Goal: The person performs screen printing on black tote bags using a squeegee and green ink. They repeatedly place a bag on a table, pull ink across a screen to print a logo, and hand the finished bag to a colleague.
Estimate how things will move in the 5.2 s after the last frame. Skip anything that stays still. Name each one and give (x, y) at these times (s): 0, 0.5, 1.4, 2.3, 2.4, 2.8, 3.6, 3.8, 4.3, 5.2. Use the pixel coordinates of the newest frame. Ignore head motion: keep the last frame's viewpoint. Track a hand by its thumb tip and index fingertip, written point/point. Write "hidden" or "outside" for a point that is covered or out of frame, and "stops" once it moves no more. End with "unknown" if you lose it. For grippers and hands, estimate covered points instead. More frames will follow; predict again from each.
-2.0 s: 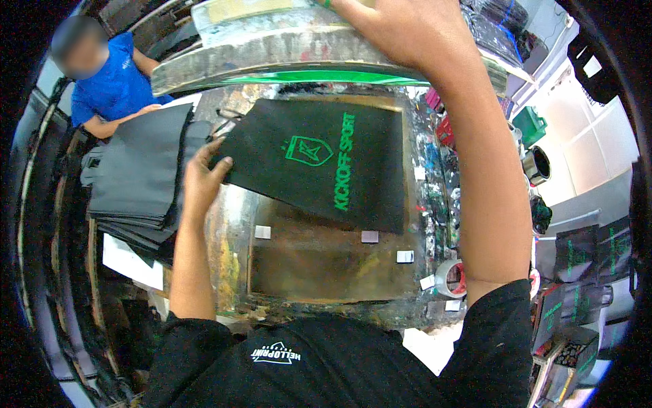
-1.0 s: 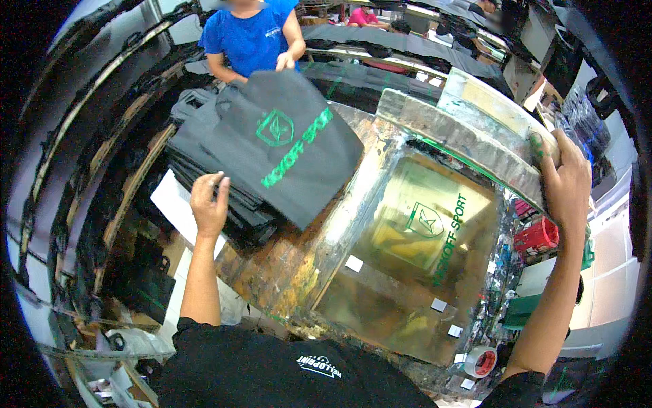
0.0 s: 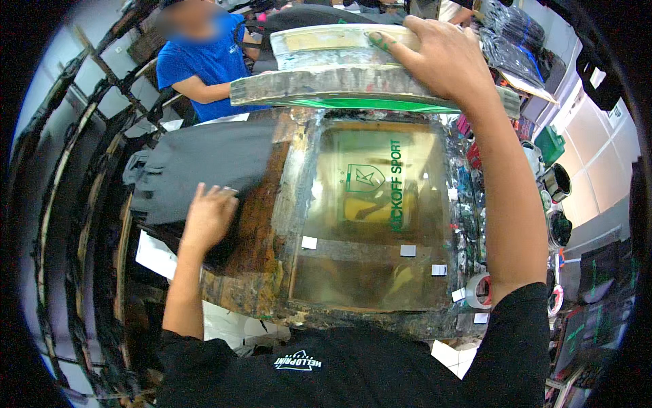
wooden screen printing frame with green ink: (367, 92) (394, 96) (358, 92) (367, 177) (371, 179) (371, 178) (371, 181) (372, 190) (373, 190) (372, 179)
wooden squeegee: (351, 46) (351, 49) (345, 44) (362, 219) (366, 224) (369, 196) (368, 186) (369, 155) (367, 111) (376, 222)
black tote bag: (209, 168) (360, 174) (366, 187) (273, 172) stops
left hand: (232, 202)/(230, 194) (413, 254)/(410, 211) (410, 283)/(400, 235) (310, 254)/(283, 228) (312, 260)/(283, 232) (320, 264)/(285, 229) (319, 272)/(285, 236) (320, 276)/(284, 240) (318, 274)/(281, 239) (316, 264)/(285, 234)
right hand: (387, 42)/(413, 25) (375, 33)/(410, 39) (376, 31)/(411, 48) (390, 234)/(392, 194) (395, 235)/(391, 198) (398, 215)/(397, 183) (393, 199)/(388, 177) (392, 166)/(386, 145) (380, 122)/(380, 98) (405, 230)/(398, 210)

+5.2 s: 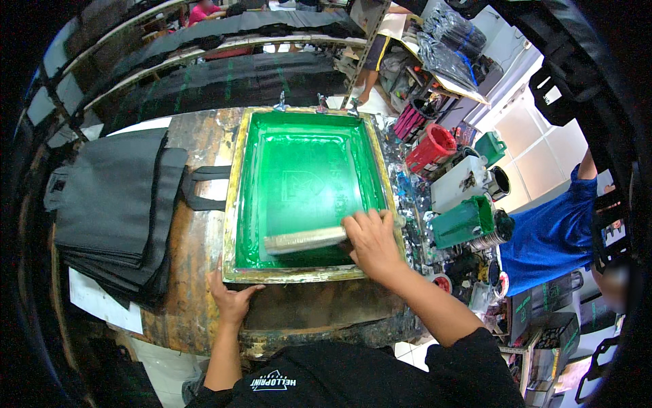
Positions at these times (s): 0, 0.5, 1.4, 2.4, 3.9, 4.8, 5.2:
wooden squeegee: (324, 239) (309, 148) (311, 116) (315, 196) (305, 137) (312, 233) (314, 254)
left hand: (260, 286)/(223, 257) (268, 302)/(224, 268) (271, 299)/(223, 262) (262, 283)/(224, 255) (295, 143)/(269, 133) (299, 240)/(268, 234) (300, 260)/(270, 256)
right hand: (355, 245)/(347, 226) (330, 154)/(329, 133) (330, 131)/(330, 108) (340, 212)/(338, 185) (340, 151)/(336, 127) (358, 238)/(352, 221) (361, 257)/(356, 245)

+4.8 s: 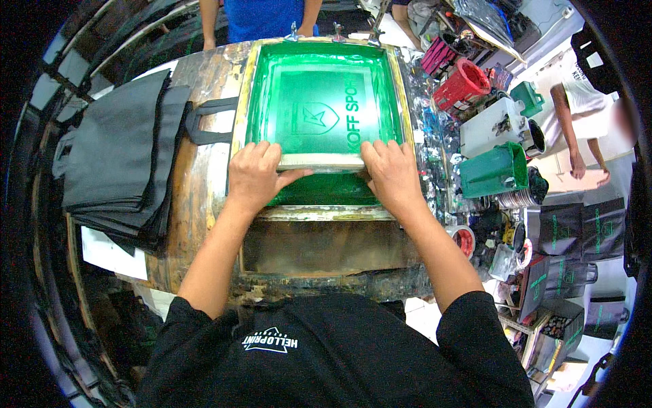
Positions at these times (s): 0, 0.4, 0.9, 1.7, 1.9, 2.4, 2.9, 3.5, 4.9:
wooden screen printing frame with green ink: (322, 122) (322, 122) (322, 122) (321, 122) (321, 120) (285, 80) (310, 19) stops
wooden squeegee: (322, 163) (323, 188) (325, 201) (325, 201) (323, 195) (305, 21) outside outside outside
black tote bag: (210, 120) (210, 120) (210, 120) (210, 120) (210, 120) (210, 120) (323, 127) (235, 133) outside
left hand: (307, 171)/(272, 164) (307, 193)/(273, 188) (290, 234)/(259, 194) (254, 230)/(225, 199) (253, 228)/(220, 197) (201, 114)/(155, 91) (254, 185)/(226, 170) (105, 119)/(104, 114) (114, 177)/(114, 168)
right hand: (375, 173)/(369, 152) (378, 195)/(372, 180) (366, 221)/(362, 194) (366, 226)/(363, 194) (364, 215)/(369, 185) (366, 28)/(423, 23) outside outside outside

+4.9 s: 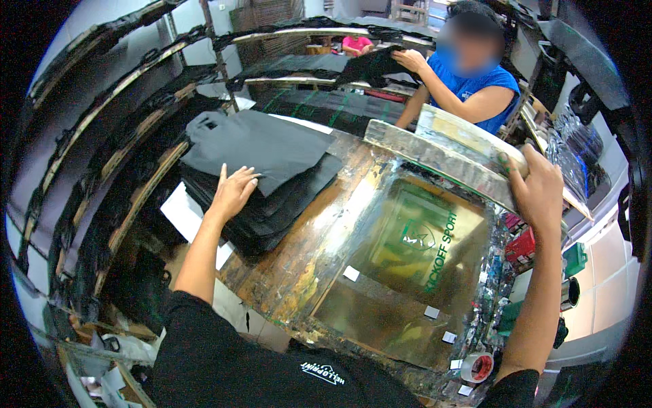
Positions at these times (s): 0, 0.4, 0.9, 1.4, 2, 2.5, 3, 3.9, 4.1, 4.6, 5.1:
wooden screen printing frame with green ink: (448, 165) (443, 163) (466, 179) (444, 164) (424, 197) (424, 228) (425, 234) (424, 239) (422, 240) (419, 248) (417, 246)
wooden squeegee: (471, 141) (470, 140) (481, 153) (469, 144) (461, 180) (422, 260) (415, 268) (410, 279) (417, 253) (438, 191) (444, 173)
black tote bag: (255, 148) (359, 213) (420, 244) (417, 244) (346, 199) stops
left hand: (255, 183)/(256, 176) (390, 286)/(393, 264) (435, 336)/(447, 296) (428, 345)/(437, 300) (375, 218)/(353, 176) (360, 279)/(344, 244) (355, 293)/(336, 251) (353, 295)/(336, 254) (352, 298)/(335, 254) (346, 304)/(328, 261) (343, 299)/(331, 261)
right hand: (508, 158)/(526, 164) (502, 155)/(522, 157) (503, 150)/(521, 164) (502, 144)/(519, 165) (488, 201)/(514, 200) (442, 284)/(457, 255) (436, 291)/(444, 271) (431, 305)/(438, 284) (438, 274)/(442, 258) (451, 208)/(458, 191) (458, 188)/(463, 169)

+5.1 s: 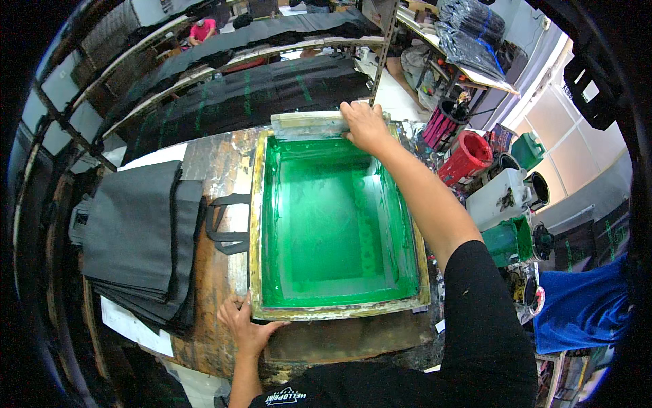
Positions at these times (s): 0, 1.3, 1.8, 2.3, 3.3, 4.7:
wooden squeegee: (324, 125) (323, 141) (324, 147) (327, 180) (337, 286) (333, 297)
left hand: (287, 323)/(250, 294) (304, 147)/(277, 138) (309, 150)/(281, 144) (310, 186)/(279, 181) (318, 296)/(283, 295) (277, 314)/(237, 287)
right hand: (349, 135)/(345, 111) (356, 149)/(357, 125) (358, 155)/(360, 132) (366, 185)/(366, 163) (390, 278)/(386, 273) (381, 304)/(374, 282)

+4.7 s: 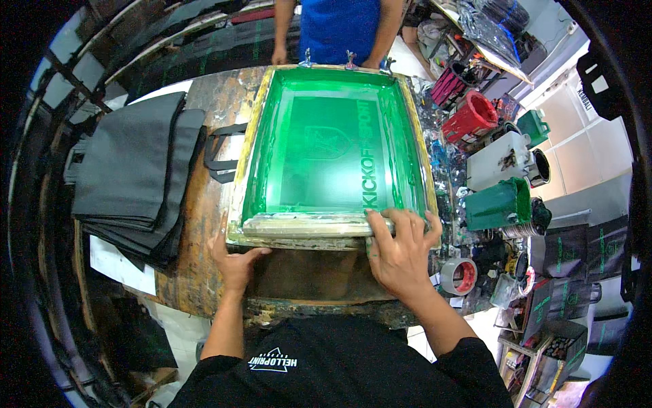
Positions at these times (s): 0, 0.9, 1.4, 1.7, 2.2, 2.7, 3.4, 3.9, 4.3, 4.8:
wooden screen printing frame with green ink: (332, 153) (331, 98) (326, 93) (328, 80) (329, 77) (334, 63) (312, 73) (326, 86) (337, 82) (309, 69)
wooden squeegee: (326, 225) (330, 32) (337, 31) (326, 21) (325, 19) (343, 3) (322, 13) (321, 24) (321, 26) (316, 23)
black tote bag: (224, 153) (224, 153) (335, 167) (316, 154) (200, 143) (151, 109) (151, 109) hidden hidden hidden
black tote bag: (127, 158) (127, 158) (127, 158) (127, 158) (127, 158) (106, 186) (121, 157) (298, 160) (340, 165) (332, 165)
left hand: (265, 248)/(228, 216) (264, 209)/(224, 183) (258, 208)/(239, 188) (204, 143)/(198, 122) (108, 158)/(103, 151) (157, 210)/(136, 191) (146, 191)/(145, 184) (358, 253)/(354, 204) (397, 265)/(392, 210) (369, 229)/(351, 183)
right hand: (376, 241)/(371, 212) (397, 17)/(421, 16) (387, 20)/(418, 15) (379, 22)/(409, 9) (397, 22)/(423, 9) (429, 13)/outside (405, 13)/(430, 10) (385, 10)/(417, 20) outside/(421, 16) (380, 6)/(422, 22)

